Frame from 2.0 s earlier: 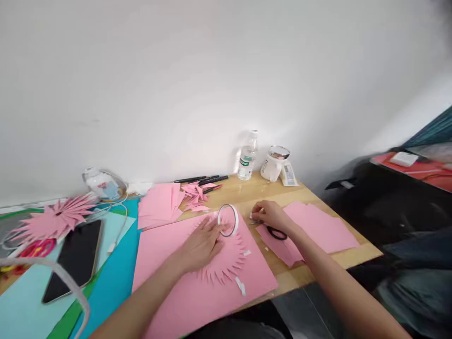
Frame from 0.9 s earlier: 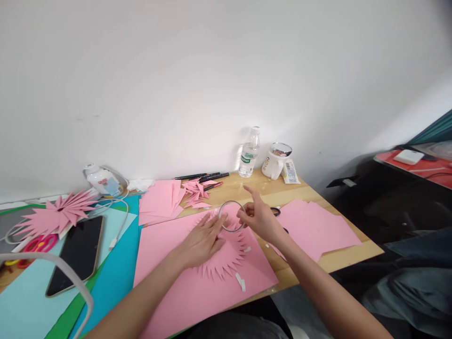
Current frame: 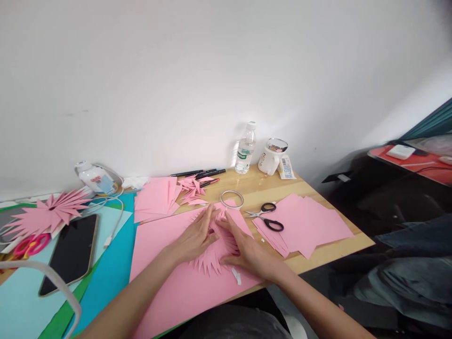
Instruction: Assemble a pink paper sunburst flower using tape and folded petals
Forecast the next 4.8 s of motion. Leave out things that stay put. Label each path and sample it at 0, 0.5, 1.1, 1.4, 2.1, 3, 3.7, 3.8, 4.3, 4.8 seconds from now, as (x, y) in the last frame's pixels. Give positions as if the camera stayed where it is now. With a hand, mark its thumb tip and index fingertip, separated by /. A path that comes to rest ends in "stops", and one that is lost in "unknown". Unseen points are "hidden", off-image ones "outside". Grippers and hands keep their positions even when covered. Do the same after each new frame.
small white tape piece: hidden hidden hidden hidden hidden (227, 237) (219, 254) stops
left hand: (219, 235)/(214, 204) (207, 222)/(210, 228) (212, 260)/(212, 222) (215, 266)/(216, 221) (212, 258)/(208, 223) (214, 250)/(215, 225) (220, 269)/(222, 267) (220, 269)/(222, 264) (220, 266)/(221, 258) (220, 266)/(222, 258)
right hand: (225, 262)/(224, 211) (224, 262)/(226, 212) (225, 268)/(224, 217) (227, 273)/(222, 218) (226, 262)/(217, 219) (230, 231)/(233, 239) (219, 246)/(220, 254) stops

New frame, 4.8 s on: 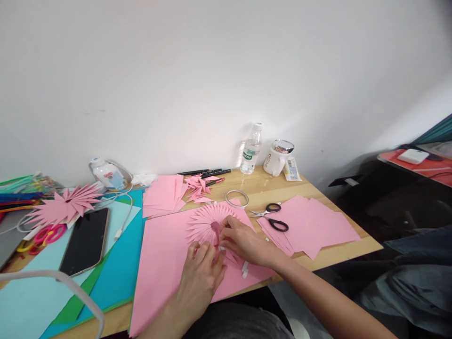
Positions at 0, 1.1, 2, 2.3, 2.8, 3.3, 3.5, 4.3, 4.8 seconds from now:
left hand: (225, 260)/(227, 253) (224, 260)/(224, 251) (201, 250)/(203, 229) (192, 230)/(206, 216) (206, 223)/(217, 220) (228, 241)/(227, 224) stops
right hand: (221, 241)/(224, 248) (225, 242)/(222, 244) (242, 232)/(224, 209) (247, 245)/(233, 218) (228, 241)/(224, 211) (235, 213)/(221, 189) (229, 211)/(216, 192) (228, 213)/(209, 206) (227, 216)/(202, 205)

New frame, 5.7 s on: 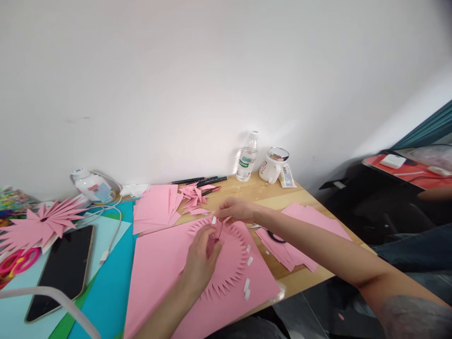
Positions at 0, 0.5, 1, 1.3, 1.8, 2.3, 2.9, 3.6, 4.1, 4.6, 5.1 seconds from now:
small white tape piece: (214, 220) (213, 219) (218, 221) (235, 209) (218, 224) (219, 227) stops
left hand: (218, 240)/(218, 234) (214, 221)/(213, 230) (219, 218)/(219, 230) (232, 260)/(227, 239) (230, 263)/(229, 242) (231, 263)/(229, 240) (231, 264)/(230, 245) (231, 265)/(228, 244) stops
right hand: (212, 217)/(220, 220) (213, 211)/(213, 213) (229, 218)/(224, 226) (225, 216)/(225, 218) (221, 222)/(219, 224) (222, 226)/(218, 228) (226, 233)/(220, 230) (228, 236)/(220, 230) (227, 233)/(220, 229) (226, 235)/(219, 230) (222, 226)/(221, 231)

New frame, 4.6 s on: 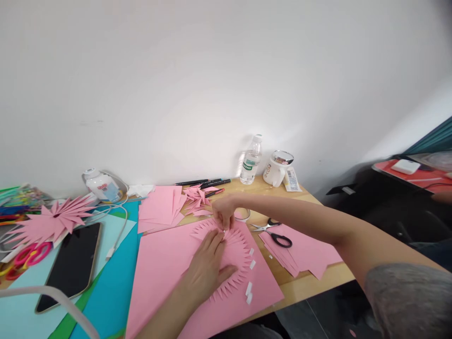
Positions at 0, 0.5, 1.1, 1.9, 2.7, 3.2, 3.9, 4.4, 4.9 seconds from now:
right hand: (228, 237)/(222, 232) (225, 227)/(224, 233) unknown

